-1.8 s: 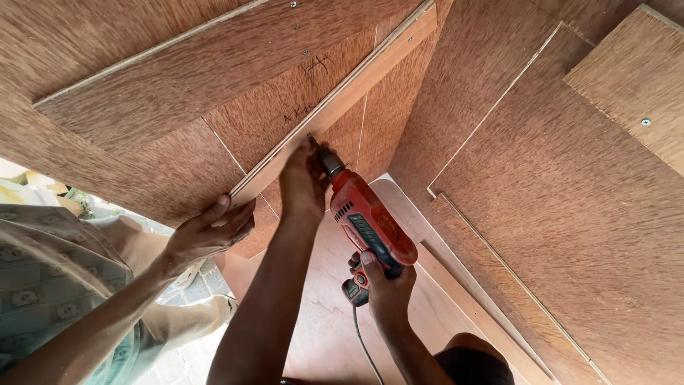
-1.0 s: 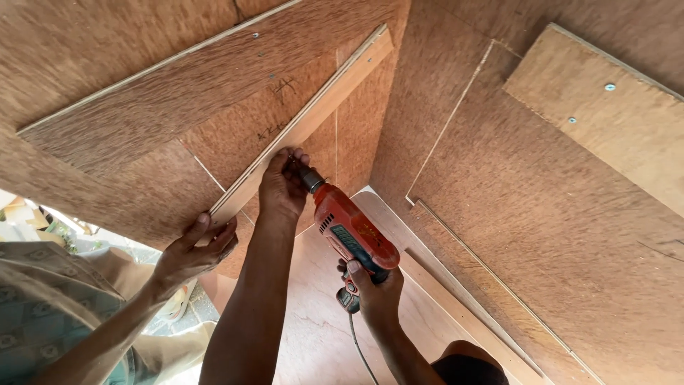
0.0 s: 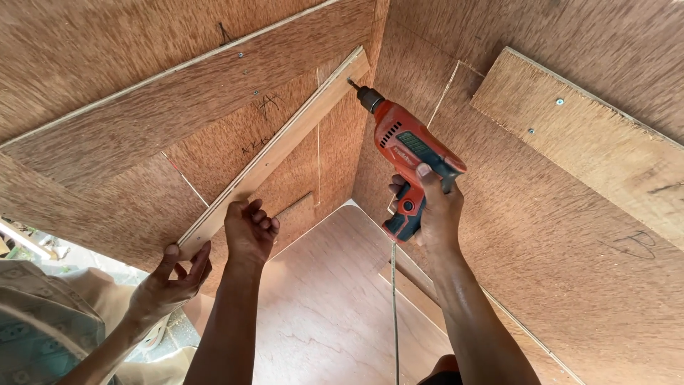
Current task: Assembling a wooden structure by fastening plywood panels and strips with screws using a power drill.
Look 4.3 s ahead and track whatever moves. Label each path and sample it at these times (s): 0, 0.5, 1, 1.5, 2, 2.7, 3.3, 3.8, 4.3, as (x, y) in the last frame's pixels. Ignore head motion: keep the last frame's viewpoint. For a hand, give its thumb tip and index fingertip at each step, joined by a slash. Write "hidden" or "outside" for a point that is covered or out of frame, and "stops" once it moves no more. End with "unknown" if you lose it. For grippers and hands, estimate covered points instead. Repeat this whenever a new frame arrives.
red corded power drill: (411, 152) (411, 152) (413, 148) (414, 147) (408, 160) (414, 164) (308, 301) (263, 308) (260, 305)
left hand: (248, 202)/(259, 204) (231, 188)/(253, 195) (232, 187)/(255, 194) (232, 188)/(255, 195) (233, 187)/(256, 195) (361, 78)/(356, 85) (253, 290)/(264, 295) (228, 273)/(243, 291) (226, 268)/(240, 284)
right hand: (418, 165)/(416, 165) (418, 165)/(415, 165) (419, 160)/(416, 162) (418, 160)/(412, 169) (412, 172)/(409, 179) (418, 184)/(414, 184) (314, 342)/(317, 323) (258, 350)/(277, 316) (252, 348)/(275, 312)

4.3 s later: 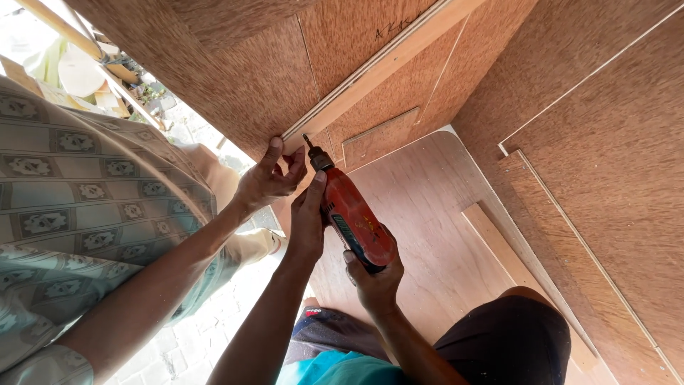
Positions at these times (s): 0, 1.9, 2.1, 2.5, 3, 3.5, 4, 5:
red corded power drill: (353, 217) (446, 204) (465, 219) (494, 222) (521, 243) (447, 352) outside outside
narrow plywood strip: (383, 66) (399, 92) (391, 117) (362, 190) (353, 279) (300, 292) stops
left hand: (326, 172)/(335, 191) (294, 151)/(305, 151) (305, 168)/(300, 170) (288, 233)/(293, 231) (277, 286)/(275, 291) (285, 307)/(294, 309) outside outside
right hand: (340, 255)/(367, 228) (430, 242)/(441, 223) (452, 248)/(460, 233) (486, 246)/(487, 232) (523, 261)/(507, 248) (424, 383)/(436, 368) outside outside

